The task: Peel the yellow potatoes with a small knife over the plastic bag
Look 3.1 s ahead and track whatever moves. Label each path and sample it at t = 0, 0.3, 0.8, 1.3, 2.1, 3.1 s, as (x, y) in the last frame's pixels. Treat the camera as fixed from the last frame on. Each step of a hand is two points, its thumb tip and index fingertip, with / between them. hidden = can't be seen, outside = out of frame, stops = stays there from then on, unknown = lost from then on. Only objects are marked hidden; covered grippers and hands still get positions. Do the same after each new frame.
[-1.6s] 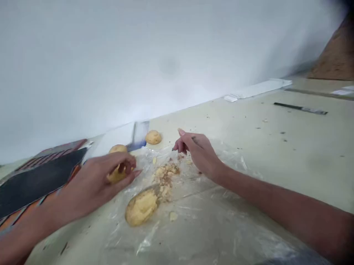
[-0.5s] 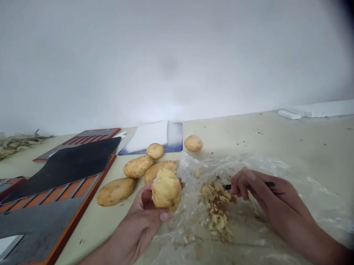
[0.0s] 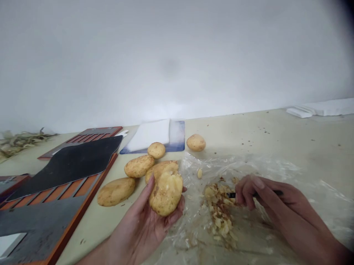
partly peeled yellow potato: (166, 192) (166, 194) (187, 226) (188, 226) (190, 234) (181, 254)
small black knife: (255, 194) (252, 195) (252, 197) (256, 188) (268, 186) (275, 181)
left hand: (154, 175)/(178, 179) (154, 176)/(178, 181) (191, 250)/(196, 206) (186, 251)/(191, 196) (187, 248)/(205, 222) outside/(184, 220)
right hand: (248, 175)/(244, 199) (246, 183)/(250, 212) (245, 182)/(250, 212) (245, 172)/(247, 200) (265, 171)/(253, 189) (274, 171)/(262, 185)

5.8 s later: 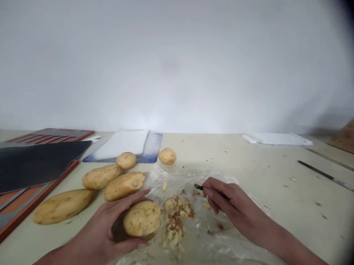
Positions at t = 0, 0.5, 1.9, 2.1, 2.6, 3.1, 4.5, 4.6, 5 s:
partly peeled yellow potato: (142, 219) (145, 227) (138, 246) (137, 243) (137, 248) (135, 248) (132, 259) (132, 258) (132, 255)
small black knife: (212, 193) (189, 206) (189, 213) (181, 219) (184, 223) (182, 228) (180, 231) (178, 236) (178, 232)
left hand: (142, 240)/(145, 194) (151, 253)/(154, 207) (139, 256)/(144, 223) (140, 257)/(143, 221) (138, 256)/(144, 228) outside/(142, 234) outside/(136, 236) outside/(136, 235) outside/(138, 238)
right hand: (206, 189)/(215, 208) (187, 203)/(197, 223) (170, 215)/(184, 238) (168, 225)/(188, 243) (168, 227)/(185, 248) (168, 235)/(190, 254) (164, 242)/(181, 264) (163, 245)/(178, 262) (164, 242)/(189, 254)

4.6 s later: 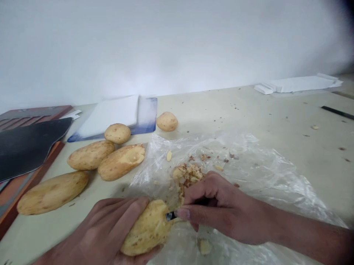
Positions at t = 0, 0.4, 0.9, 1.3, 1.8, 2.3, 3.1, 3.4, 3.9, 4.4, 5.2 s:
partly peeled yellow potato: (147, 228) (145, 226) (144, 221) (145, 222) (147, 223) (146, 226) (146, 225) (145, 225) (143, 225) (144, 226) (144, 228)
small black knife: (194, 206) (193, 202) (196, 206) (194, 199) (196, 199) (196, 198) (193, 202) (192, 204) (190, 207) (190, 208) (194, 204)
left hand: (149, 243)/(146, 207) (149, 240)/(149, 210) (149, 233)/(145, 213) (149, 236)/(148, 206) (151, 234)/(146, 214) (151, 236)/(146, 214) (155, 235)/(146, 218) (153, 238)/(144, 221) (150, 236)/(144, 218) unknown
right hand: (178, 220)/(198, 230) (178, 214)/(209, 221) (182, 220)/(209, 225) (178, 212)/(207, 219) (179, 209)/(209, 214) (180, 208)/(208, 221) (179, 215)/(209, 218) (176, 218)/(207, 222) (177, 223)/(208, 226) (177, 222)/(208, 224) (180, 212)/(209, 221)

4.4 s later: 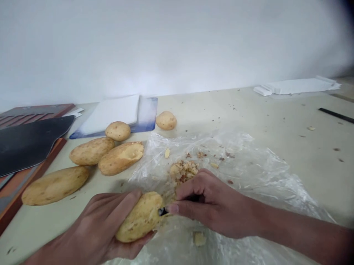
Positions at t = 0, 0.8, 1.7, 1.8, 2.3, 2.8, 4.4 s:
small black knife: (185, 202) (188, 198) (187, 201) (182, 206) (185, 195) (187, 190) (189, 203)
right hand: (171, 214)/(201, 217) (174, 205)/(202, 214) (173, 210)/(203, 216) (168, 217)/(199, 220) (171, 203)/(201, 211) (171, 199)/(200, 209) (172, 211)/(206, 218)

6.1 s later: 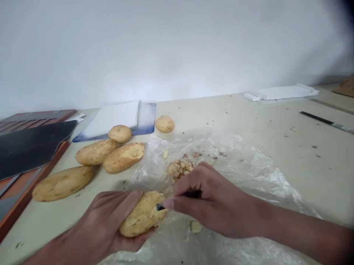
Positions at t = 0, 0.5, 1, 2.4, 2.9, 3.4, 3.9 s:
small black knife: (183, 197) (183, 193) (182, 202) (186, 191) (185, 200) (183, 201) (184, 207)
left hand: (148, 222)/(138, 214) (151, 222)/(139, 212) (150, 223)/(141, 210) (151, 221)/(146, 204) (153, 214)/(144, 204) (149, 221)/(140, 213) (150, 221)/(142, 208)
right hand: (169, 201)/(201, 206) (171, 201)/(201, 206) (171, 199)/(201, 206) (168, 201)/(200, 210) (171, 209)/(201, 220) (171, 205)/(201, 215) (173, 204)/(201, 216)

